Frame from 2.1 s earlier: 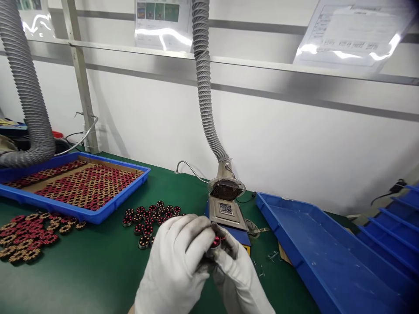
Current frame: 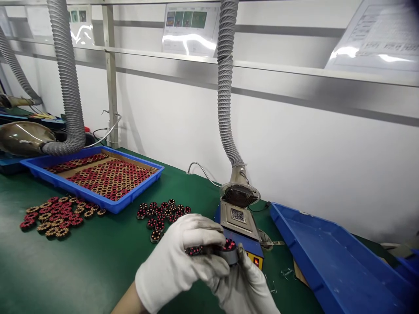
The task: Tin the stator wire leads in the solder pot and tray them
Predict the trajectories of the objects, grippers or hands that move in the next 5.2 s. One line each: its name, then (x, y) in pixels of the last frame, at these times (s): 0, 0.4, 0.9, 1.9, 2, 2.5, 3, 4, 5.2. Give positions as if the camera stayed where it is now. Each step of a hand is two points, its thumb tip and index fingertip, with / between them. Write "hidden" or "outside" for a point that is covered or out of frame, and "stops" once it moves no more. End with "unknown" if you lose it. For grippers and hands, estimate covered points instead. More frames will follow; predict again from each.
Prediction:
red-wound stator in metal ring: (227, 251) (229, 248) (226, 249) (227, 247) (228, 245) (227, 247) (222, 251) (230, 250) (218, 255)
left hand: (223, 261)/(230, 244) (223, 270)/(227, 230) (226, 271)/(230, 239) (215, 264)/(224, 233) (213, 259)/(224, 233) (207, 246)/(220, 240) (201, 248)/(212, 235) (210, 244)/(216, 222) (200, 220)/(199, 209)
right hand: (242, 247)/(227, 237) (242, 246)/(223, 233) (241, 248)/(221, 235) (243, 245)/(211, 228) (247, 244)/(214, 228) (242, 244)/(220, 235) (236, 257)/(224, 233) (220, 256)/(242, 240) (213, 262)/(225, 254)

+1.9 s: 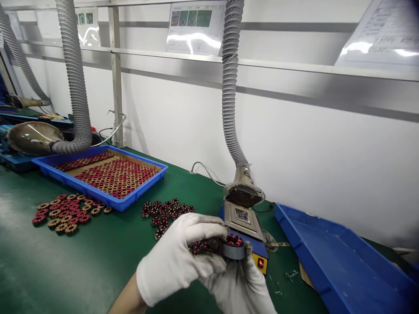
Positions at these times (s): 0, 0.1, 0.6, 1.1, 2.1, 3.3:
red-wound stator in metal ring: (233, 247) (234, 245) (233, 246) (228, 250) (236, 250) (224, 255)
left hand: (220, 263)/(230, 233) (219, 258)/(230, 232) (213, 245)/(226, 240) (207, 247)/(217, 235) (216, 243)/(222, 222) (205, 219)/(204, 208)
right hand: (249, 245)/(217, 228) (253, 244)/(220, 228) (248, 244)/(225, 234) (243, 256)/(230, 232) (225, 255)/(248, 240) (218, 261)/(230, 254)

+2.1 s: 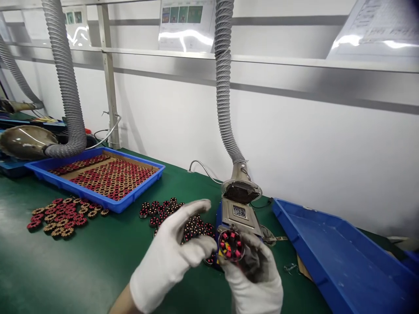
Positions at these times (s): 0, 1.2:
red-wound stator in metal ring: (230, 246) (219, 251)
left hand: (210, 241)/(216, 219) (199, 217)/(198, 206)
right hand: (220, 252)/(242, 236) (214, 258)/(225, 250)

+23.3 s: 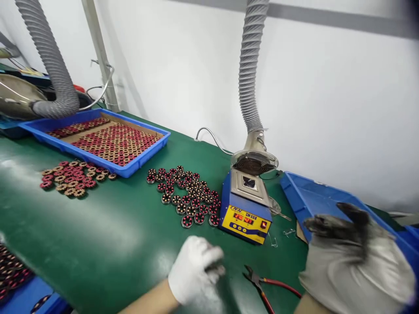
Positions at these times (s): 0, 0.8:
left hand: (221, 269)/(220, 256) (267, 235)/(288, 222)
right hand: (358, 231)/(349, 211) (321, 248)/(308, 212)

